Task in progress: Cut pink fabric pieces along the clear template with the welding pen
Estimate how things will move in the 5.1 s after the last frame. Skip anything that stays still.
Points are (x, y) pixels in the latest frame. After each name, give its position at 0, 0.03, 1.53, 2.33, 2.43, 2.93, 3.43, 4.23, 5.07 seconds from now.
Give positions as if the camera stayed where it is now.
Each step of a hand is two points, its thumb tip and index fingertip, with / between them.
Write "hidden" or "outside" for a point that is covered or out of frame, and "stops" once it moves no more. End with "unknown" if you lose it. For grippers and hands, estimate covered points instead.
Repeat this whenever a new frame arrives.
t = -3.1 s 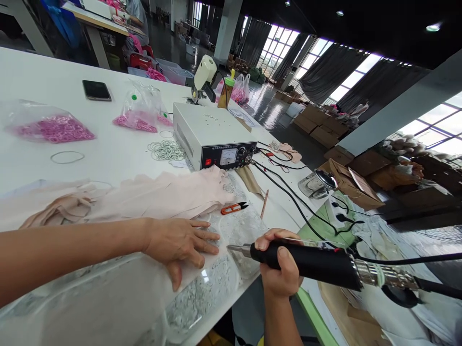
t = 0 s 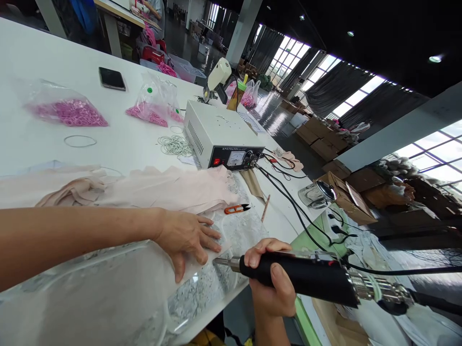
black welding pen: (307, 277) (307, 277) (295, 283) (304, 277) (307, 275) (308, 272) (301, 279) (290, 289) (285, 292)
left hand: (176, 283)/(194, 272) (176, 283)/(194, 272) (176, 283)/(193, 273) (188, 289)/(186, 275) (189, 288)/(184, 279) (187, 287)/(183, 278) (186, 291)/(182, 279) (178, 287)/(183, 280) (174, 283)/(185, 279)
right hand: (275, 264)/(270, 255) (275, 263)/(269, 255) (261, 271)/(254, 264) (269, 260)/(265, 253) (270, 260)/(266, 252) (272, 259)/(266, 251) (269, 263)/(265, 254) (260, 282)/(251, 268) (254, 286)/(245, 273)

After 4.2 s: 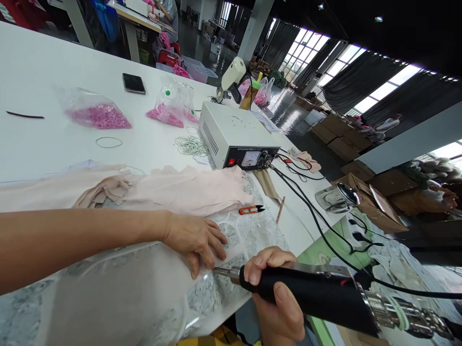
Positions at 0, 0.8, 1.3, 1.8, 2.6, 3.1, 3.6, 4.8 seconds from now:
black welding pen: (316, 294) (310, 297) (308, 302) (302, 303) (355, 301) (344, 296) (320, 272) (321, 286)
pale pink fabric piece: (134, 286) (134, 286) (134, 286) (134, 286) (160, 273) (185, 279) (177, 273) (172, 275)
left hand: (196, 281)/(200, 275) (192, 277)/(203, 274) (193, 278)/(201, 276) (195, 281)/(201, 275) (190, 316)/(209, 298) (170, 308)/(204, 296) (174, 285)/(201, 277) (183, 274)/(205, 277)
right hand: (282, 284)/(272, 270) (276, 288)/(266, 274) (272, 292)/(263, 279) (260, 292)/(254, 281) (325, 280)/(315, 260) (322, 279)/(313, 261) (302, 262)/(293, 248) (297, 278)/(290, 259)

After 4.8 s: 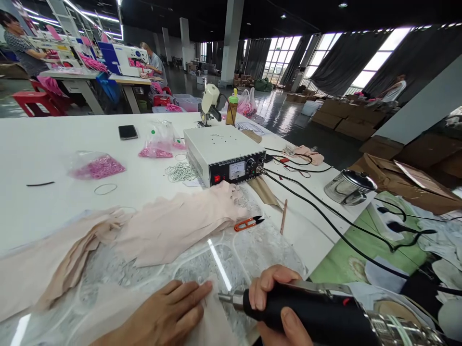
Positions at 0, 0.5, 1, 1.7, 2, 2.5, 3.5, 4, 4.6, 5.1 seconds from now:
black welding pen: (318, 316) (315, 311) (303, 299) (303, 296) (304, 299) (303, 301) (311, 300) (305, 290) (305, 289) (324, 311)
pale pink fabric piece: (162, 319) (166, 320) (166, 320) (166, 320) (166, 320) (166, 320) (166, 315) (170, 313) stops
left hand: (175, 316)/(201, 316) (179, 328)/(200, 321) (172, 326)/(200, 322) (172, 323)/(200, 322) (170, 325)/(200, 319) (171, 327)/(201, 321) (175, 317)/(212, 306) outside/(219, 303) (196, 345)/(219, 309) outside/(220, 313)
right hand: (289, 308)/(279, 283) (294, 309)/(281, 284) (278, 293)/(269, 276) (278, 287)/(269, 270) (279, 292)/(270, 274) (272, 287)/(266, 281) (272, 284)/(266, 274) (267, 278)/(264, 267) (266, 274)/(264, 265) (286, 299)/(277, 284)

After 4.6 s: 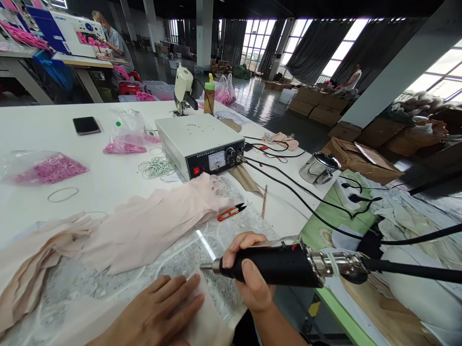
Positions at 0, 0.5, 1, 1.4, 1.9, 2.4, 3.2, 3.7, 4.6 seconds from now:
black welding pen: (279, 266) (294, 283) (289, 283) (293, 287) (299, 296) (303, 298) (351, 336) (352, 338) (332, 324)
pale pink fabric piece: (154, 314) (154, 316) (152, 316) (152, 316) (152, 316) (152, 318) (154, 309) (156, 302) (149, 314)
left hand: (185, 338)/(205, 299) outside/(207, 303) (187, 345)/(207, 302) (188, 345)/(207, 302) outside/(206, 303) outside/(206, 302) (189, 317)/(206, 289) (194, 321)/(206, 290) (199, 340)/(210, 293)
right hand: (244, 259)/(243, 251) (262, 279)/(255, 267) (258, 278)/(250, 266) (259, 280)/(252, 270) (267, 294)/(258, 280) (273, 293)/(263, 281) (309, 333)/(291, 308) (304, 331)/(290, 309) (294, 314)/(281, 294)

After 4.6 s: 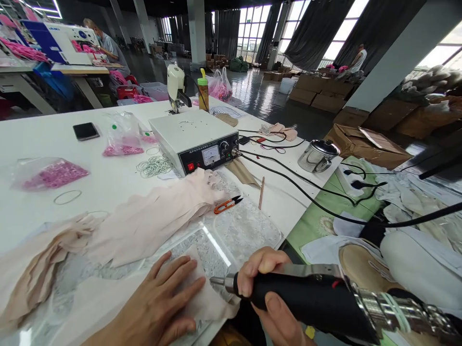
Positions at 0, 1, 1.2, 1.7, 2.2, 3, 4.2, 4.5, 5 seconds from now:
black welding pen: (310, 302) (307, 294) (323, 315) (334, 332) (335, 337) (302, 301) (336, 316) (342, 319) (358, 317)
pale pink fabric piece: (148, 302) (142, 300) (145, 301) (155, 293) (151, 298) (142, 302) (150, 297) (157, 290) (156, 288)
left hand: (196, 324)/(206, 281) (190, 314)/(202, 279) (188, 311)/(200, 274) (191, 316)/(207, 287) (194, 323)/(209, 290) (199, 333)/(209, 292) (193, 317)/(205, 287) (199, 321)/(216, 291) (204, 335)/(223, 295)
right hand: (273, 294)/(265, 277) (269, 284)/(260, 272) (290, 313)/(274, 291) (283, 325)/(270, 297) (282, 328)/(273, 299) (258, 298)/(251, 275) (290, 309)/(279, 287) (298, 315)/(288, 295) (317, 310)/(307, 292)

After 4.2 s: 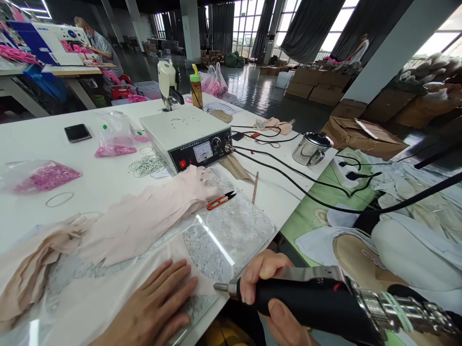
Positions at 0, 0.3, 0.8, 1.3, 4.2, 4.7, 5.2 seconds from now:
black welding pen: (314, 303) (317, 305) (333, 302) (333, 304) (311, 293) (299, 286) (281, 278)
pale pink fabric piece: (137, 294) (139, 289) (138, 287) (141, 287) (148, 279) stops
left hand: (183, 312)/(197, 282) (190, 315)/(206, 285) (197, 328)/(214, 290) (208, 330)/(221, 282) unknown
right hand: (270, 298)/(262, 278) (275, 304)/(268, 286) (295, 299)/(287, 281) (297, 301)/(285, 284) (273, 283)/(262, 269) (263, 273)/(255, 264) (250, 276)/(243, 263)

